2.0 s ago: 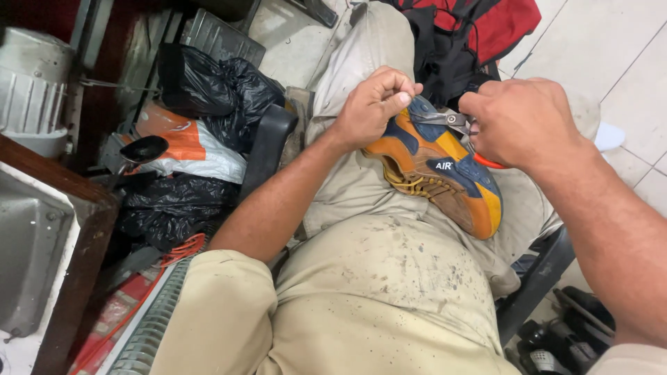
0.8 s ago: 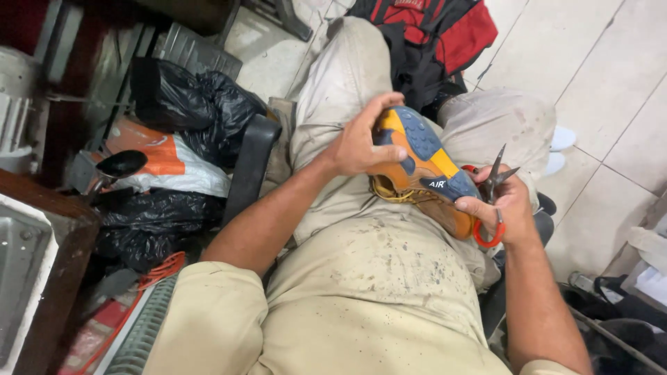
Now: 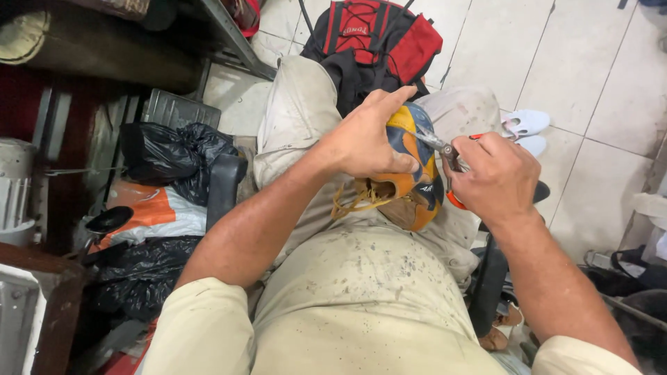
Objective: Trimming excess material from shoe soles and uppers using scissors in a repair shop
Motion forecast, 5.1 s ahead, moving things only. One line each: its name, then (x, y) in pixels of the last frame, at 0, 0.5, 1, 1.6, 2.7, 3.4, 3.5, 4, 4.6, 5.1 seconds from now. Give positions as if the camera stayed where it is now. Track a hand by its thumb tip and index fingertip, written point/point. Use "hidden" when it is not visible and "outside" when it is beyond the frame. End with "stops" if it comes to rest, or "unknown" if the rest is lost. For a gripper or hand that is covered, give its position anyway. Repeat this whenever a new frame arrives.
tan, blue and yellow sneaker: (413, 173) (411, 174) (412, 171) (412, 175) (432, 193) (429, 182) (429, 183) (429, 184) (466, 165) (398, 158)
orange-handled scissors: (450, 154) (445, 149) (452, 154) (456, 143) (538, 171) (508, 200) (509, 198) (500, 188) (549, 187) (483, 164)
left hand: (415, 167)/(413, 87) (416, 160)/(410, 87) (418, 160)/(413, 86) (416, 163)/(415, 88) (469, 159)/(479, 153) (454, 171)/(453, 151) (454, 172)/(449, 151) (455, 175)/(454, 153) (456, 194)/(486, 150) (422, 201)/(425, 191)
right hand: (452, 147)/(461, 153) (465, 146)/(465, 156) (456, 148)/(461, 157) (483, 150)/(476, 149) (500, 173)/(516, 157) (493, 208)/(518, 197) (496, 203)/(521, 196) (531, 195)/(526, 191) (516, 187)/(540, 171) (459, 165)/(484, 151)

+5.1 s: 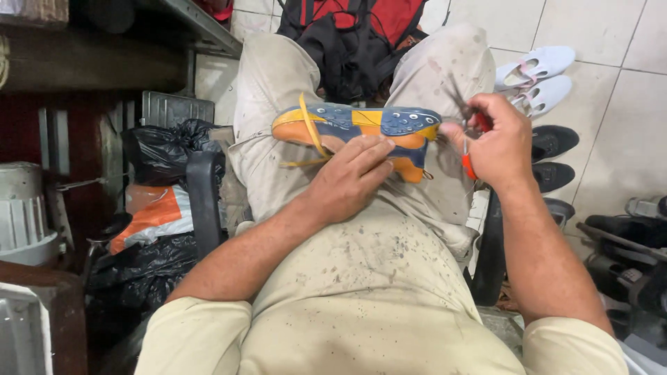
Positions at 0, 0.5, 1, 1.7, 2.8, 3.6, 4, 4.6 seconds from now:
tan, blue and yellow sneaker: (360, 129) (377, 143) (386, 142) (368, 144) (377, 137) (382, 139) (396, 138) (343, 117)
orange-handled scissors: (467, 121) (445, 134) (455, 148) (449, 148) (451, 135) (439, 139) (433, 153) (432, 155)
left hand: (391, 173)/(395, 162) (371, 123)/(375, 122) (377, 122)/(371, 122) (357, 124)/(366, 117) (371, 103)/(370, 110) (376, 109)/(371, 113) (402, 128)/(396, 115) (412, 124)/(403, 118)
right hand: (440, 126)/(468, 105) (428, 139)/(444, 127) (454, 154)/(466, 139) (450, 159)/(462, 143) (454, 157)/(462, 130) (438, 162)/(449, 141) (427, 169)/(444, 151) (426, 169)/(442, 155)

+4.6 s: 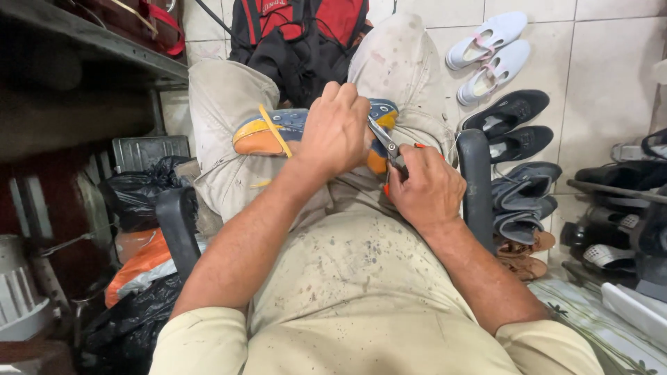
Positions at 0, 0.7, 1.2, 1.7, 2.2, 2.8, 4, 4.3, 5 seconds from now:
tan, blue and yellow sneaker: (298, 131) (327, 145) (339, 144) (335, 145) (319, 141) (345, 143) (328, 136) (348, 119) (357, 122)
orange-handled scissors: (393, 150) (404, 140) (395, 130) (384, 124) (390, 125) (397, 130) (374, 136) (382, 126) (362, 154)
left hand: (367, 124)/(357, 120) (320, 99)/(323, 107) (336, 116)/(337, 121) (325, 121)/(333, 118) (303, 93)/(306, 89) (322, 119)/(328, 129) (300, 109)/(304, 113) (310, 113)/(320, 112) (323, 125)/(327, 131)
right hand: (391, 165)/(402, 149) (407, 159)/(410, 134) (408, 150)/(401, 122) (401, 142)/(392, 116) (408, 145)/(399, 119) (409, 148)/(403, 127) (384, 160)/(379, 130) (384, 148)/(387, 114) (370, 175)/(371, 152)

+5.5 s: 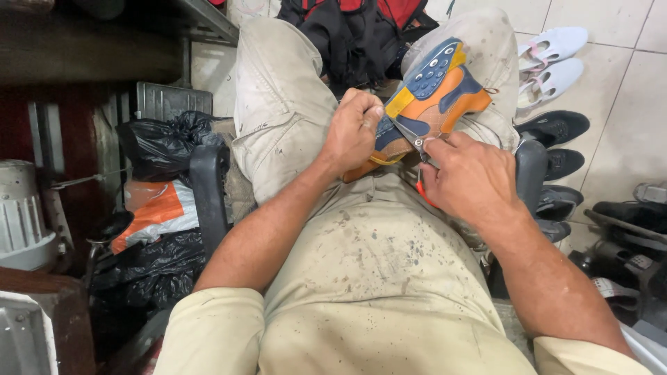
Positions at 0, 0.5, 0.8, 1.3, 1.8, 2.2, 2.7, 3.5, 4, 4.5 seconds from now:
tan, blue and yellow sneaker: (419, 112) (417, 110) (416, 111) (413, 109) (413, 109) (413, 108) (411, 120) (366, 154) (371, 147) (359, 142)
orange-handled scissors: (420, 146) (419, 145) (419, 151) (400, 150) (415, 148) (512, 134) (510, 78) (423, 139) (420, 103) (421, 109)
left hand: (378, 108)/(381, 113) (379, 132)/(382, 119) (371, 121)/(374, 120) (367, 126)/(368, 125) (359, 115)/(362, 115) (380, 145)/(365, 108) (366, 139)/(361, 110) (347, 151)/(309, 98) (358, 135)/(320, 90) (285, 102)/(279, 75)
right hand: (426, 170)/(428, 148) (424, 170)/(427, 145) (424, 173)/(429, 150) (411, 165)/(414, 154) (422, 165)/(424, 147) (487, 142)/(514, 118) (478, 95)/(516, 70) (411, 159)/(426, 131) (405, 123)/(419, 97) (410, 124)/(421, 101)

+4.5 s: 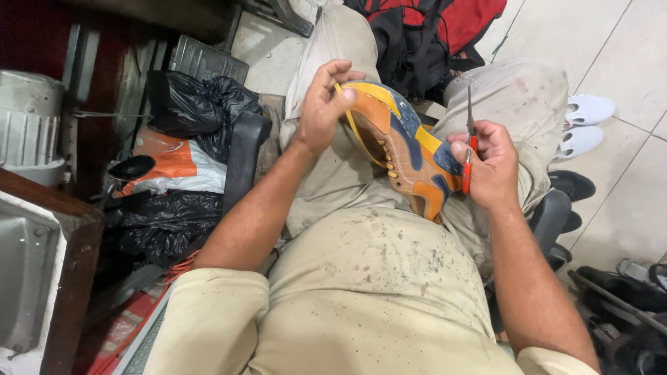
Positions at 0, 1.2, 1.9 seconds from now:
tan, blue and yellow sneaker: (404, 148) (442, 151) (449, 150)
orange-handled scissors: (470, 133) (488, 202) (493, 205)
left hand: (352, 92)/(349, 65) (474, 101)/(475, 76) (483, 104)/(486, 66)
right hand: (456, 144)/(471, 126) (489, 221)/(497, 198) (484, 215)/(508, 208)

